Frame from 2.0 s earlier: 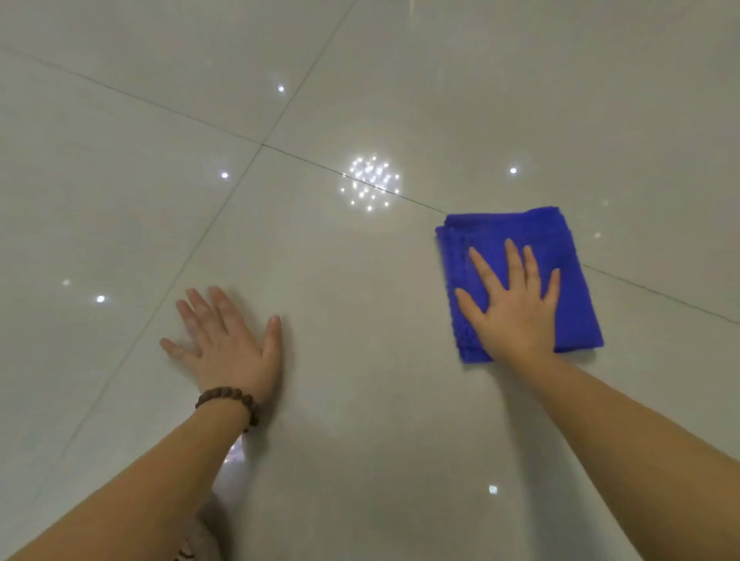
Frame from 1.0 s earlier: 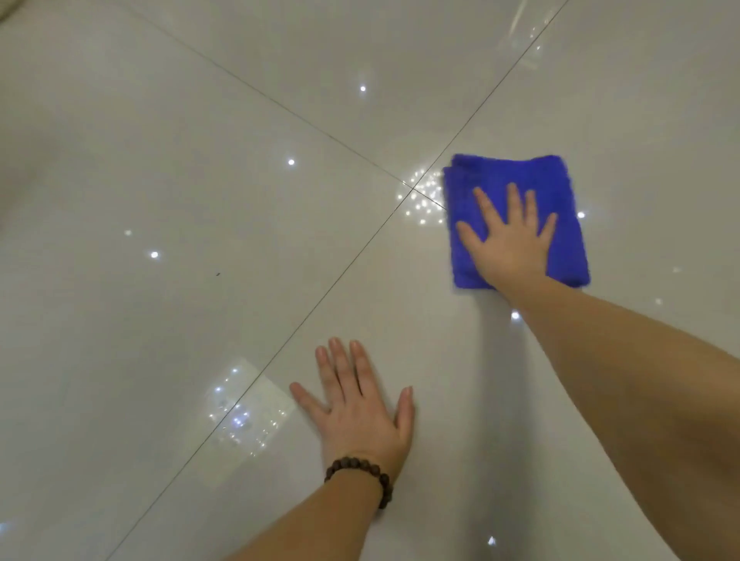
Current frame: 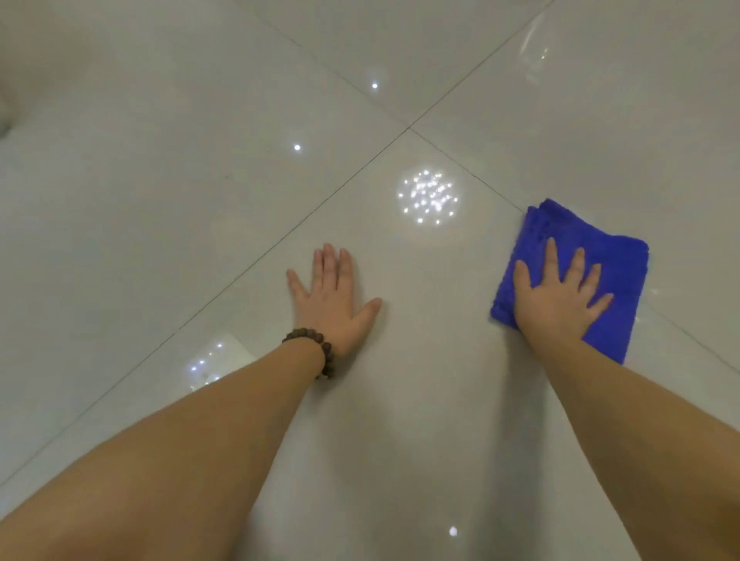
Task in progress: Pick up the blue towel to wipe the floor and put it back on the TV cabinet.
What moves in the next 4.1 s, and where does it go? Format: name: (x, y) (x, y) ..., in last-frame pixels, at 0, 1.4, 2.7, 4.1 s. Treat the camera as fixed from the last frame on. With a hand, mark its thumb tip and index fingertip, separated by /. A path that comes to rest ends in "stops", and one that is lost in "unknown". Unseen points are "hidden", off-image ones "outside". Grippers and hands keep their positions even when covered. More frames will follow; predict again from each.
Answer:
blue towel: (571, 281) (297, 338) outside outside
left hand: (373, 294)/(339, 248) (229, 398)/(165, 362) (381, 515)/(337, 451) (382, 522)/(336, 453)
right hand: (518, 265)/(553, 242) (247, 373)/(258, 322) outside outside

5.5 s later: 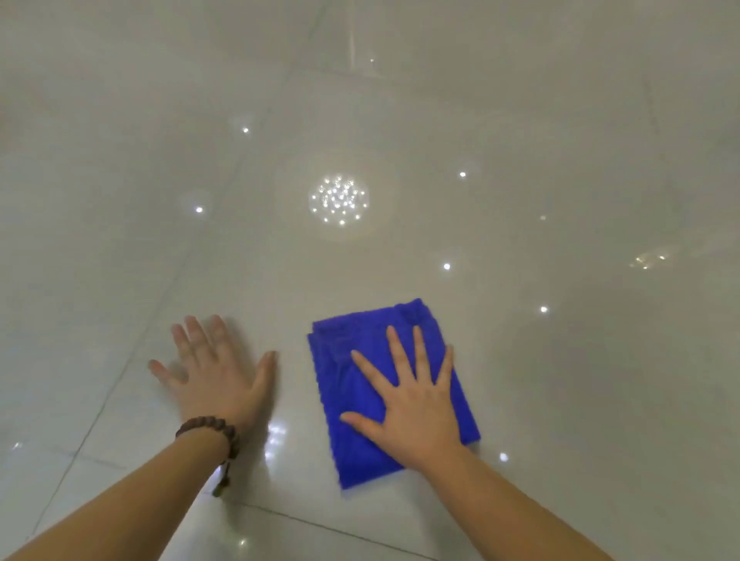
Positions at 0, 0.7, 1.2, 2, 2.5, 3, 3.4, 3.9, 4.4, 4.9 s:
blue towel: (391, 391) (325, 247) (289, 186) (295, 232) (172, 282) (113, 390) (212, 307) (233, 407) (497, 387) (674, 504)
left hand: (266, 348)/(209, 318) (240, 360)/(185, 345) (243, 362)/(189, 349) (228, 358)/(168, 334) (98, 495)/(28, 497) (111, 484)/(25, 497) (112, 486)/(20, 499) (156, 488)/(112, 461) (360, 486)/(310, 438) (362, 487)/(312, 437)
right hand: (349, 408)/(364, 351) (294, 254)/(304, 221) (268, 189)/(281, 169) (266, 244)/(285, 213) (133, 299)/(153, 261) (73, 414)/(79, 368) (185, 320)/(197, 281) (201, 429)/(208, 382) (464, 384)/(497, 356) (633, 475)/(676, 467)

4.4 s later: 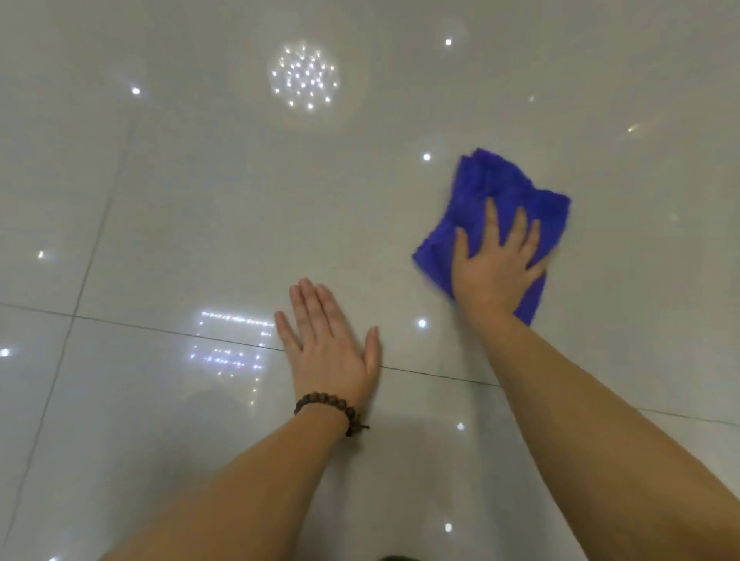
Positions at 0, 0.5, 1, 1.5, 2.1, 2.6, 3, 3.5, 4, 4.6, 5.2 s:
blue towel: (495, 235) (637, 322) (547, 331) (447, 373) (533, 405) (598, 398) (380, 345) (258, 250) (333, 308) (549, 399) (729, 512)
left hand: (365, 327)/(314, 290) (368, 328)/(315, 289) (368, 329)/(315, 289) (369, 331)/(315, 291) (372, 378)/(333, 321) (187, 503)/(101, 493) (143, 503)/(56, 499) (158, 492)/(81, 489) (150, 496)/(71, 492) outside/(129, 524) outside/(297, 546)
right hand: (464, 233)/(497, 206) (608, 302)/(643, 296) (519, 333)/(542, 300) (415, 398)/(428, 349) (509, 421)/(515, 372) (555, 386)/(594, 362) (345, 354)/(363, 306) (208, 254)/(252, 219) (304, 316)/(321, 276) (518, 400)/(545, 371) (697, 497)/(729, 484)

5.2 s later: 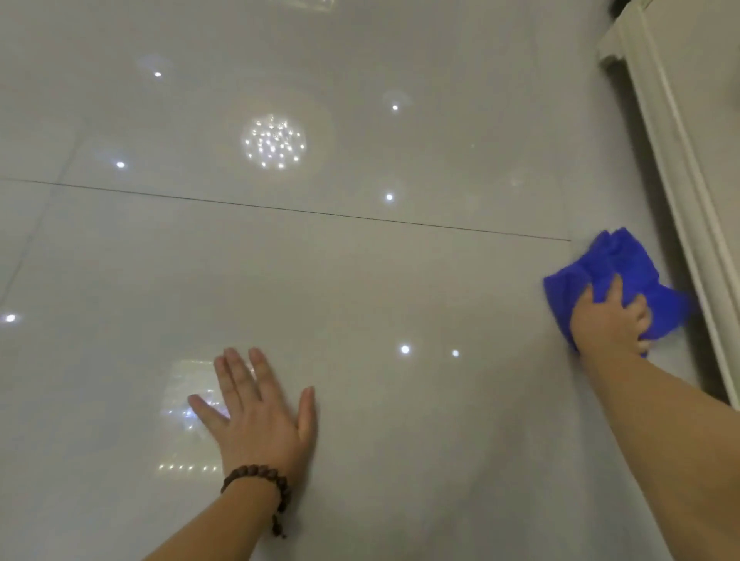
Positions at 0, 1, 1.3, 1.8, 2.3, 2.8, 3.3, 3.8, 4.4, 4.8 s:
blue towel: (613, 294) (360, 413) (630, 490) (555, 456) (458, 537) (209, 500) (57, 475) (128, 331) (72, 418) outside
left hand: (303, 387)/(248, 355) (299, 394)/(248, 353) (302, 387)/(247, 352) (303, 390)/(250, 352) (305, 389)/(254, 349) outside outside outside outside outside
right hand: (584, 284)/(612, 278) (332, 440)/(346, 388) (601, 471)/(642, 472) (525, 461)/(551, 429) outside/(443, 503) (177, 537)/(187, 470) (19, 521)/(36, 452) (100, 353)/(110, 303) (42, 459)/(51, 392) outside

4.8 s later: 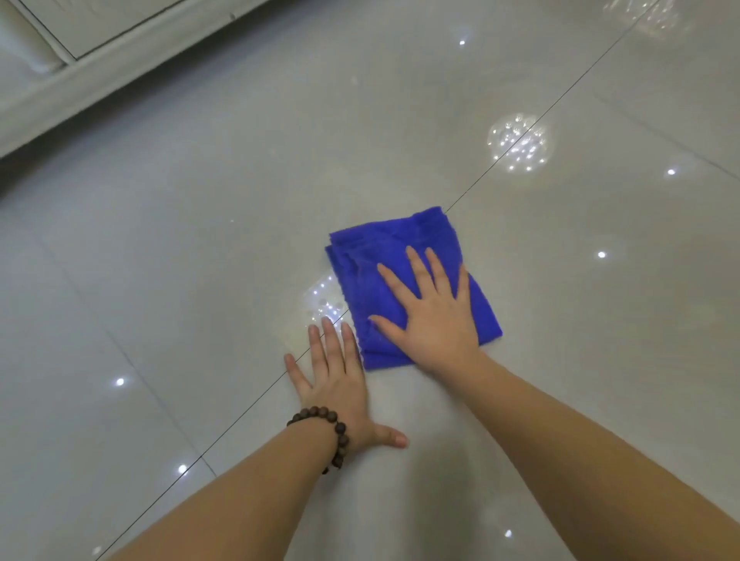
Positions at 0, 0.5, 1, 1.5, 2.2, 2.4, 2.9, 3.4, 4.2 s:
blue towel: (410, 289) (424, 301) (480, 315) (610, 413) (622, 527) outside outside outside outside
left hand: (413, 440)/(338, 325) (413, 441)/(338, 326) (413, 441)/(337, 326) (412, 440)/(341, 327) outside/(499, 511) outside/(500, 511) outside/(506, 525) outside/(391, 473) outside
right hand: (373, 320)/(384, 269) (383, 322)/(402, 275) (443, 319)/(479, 285) (559, 391)/(616, 374) (579, 540)/(606, 484) outside outside outside outside

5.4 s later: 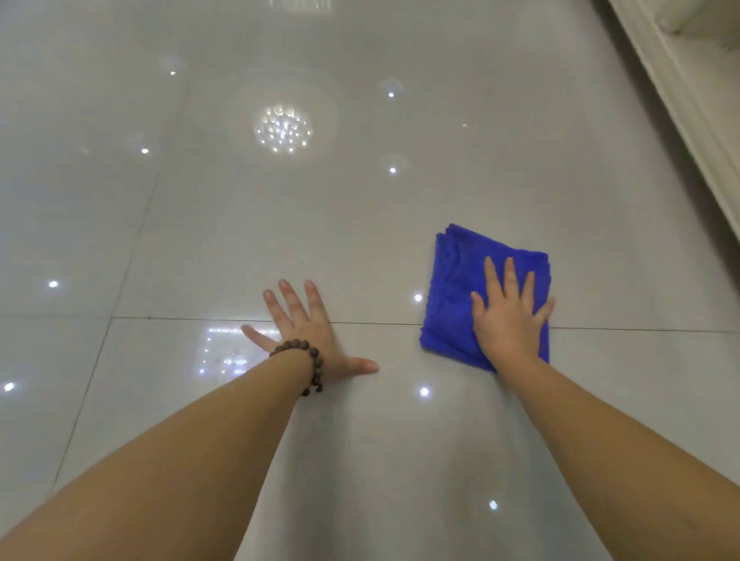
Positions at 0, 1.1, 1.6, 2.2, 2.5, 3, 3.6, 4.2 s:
blue towel: (489, 298) (202, 248) (172, 286) (236, 340) (270, 476) (324, 354) (376, 402) (509, 416)
left hand: (380, 362)/(307, 280) (125, 384)/(55, 370) (111, 389)/(59, 372) (105, 390)/(45, 368) (104, 392)/(49, 370) (106, 397)/(53, 373) (169, 414)/(112, 369) (402, 437)/(356, 383)
right hand: (473, 289)/(493, 262) (168, 268)/(171, 236) (138, 312)/(140, 275) (198, 361)/(207, 322) (230, 501)/(250, 448) (279, 366)/(301, 326) (338, 414)/(352, 371) (469, 418)/(487, 380)

